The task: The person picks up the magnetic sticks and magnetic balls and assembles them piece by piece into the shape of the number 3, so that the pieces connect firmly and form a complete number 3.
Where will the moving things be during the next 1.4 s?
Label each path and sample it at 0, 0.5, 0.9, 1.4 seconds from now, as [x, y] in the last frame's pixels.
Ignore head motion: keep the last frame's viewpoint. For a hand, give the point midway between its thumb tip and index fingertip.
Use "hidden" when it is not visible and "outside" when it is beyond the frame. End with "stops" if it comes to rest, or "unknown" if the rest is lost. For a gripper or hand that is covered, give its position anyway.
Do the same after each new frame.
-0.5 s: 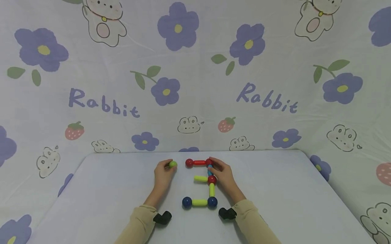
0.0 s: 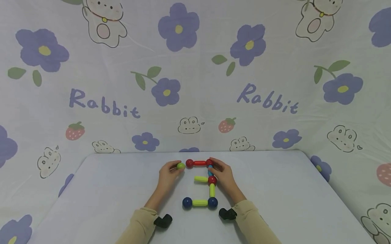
green magnetic ball: [181, 166] [189, 172] [190, 175] [190, 178]
left hand: [187, 161] [194, 166] [195, 169] [195, 172]

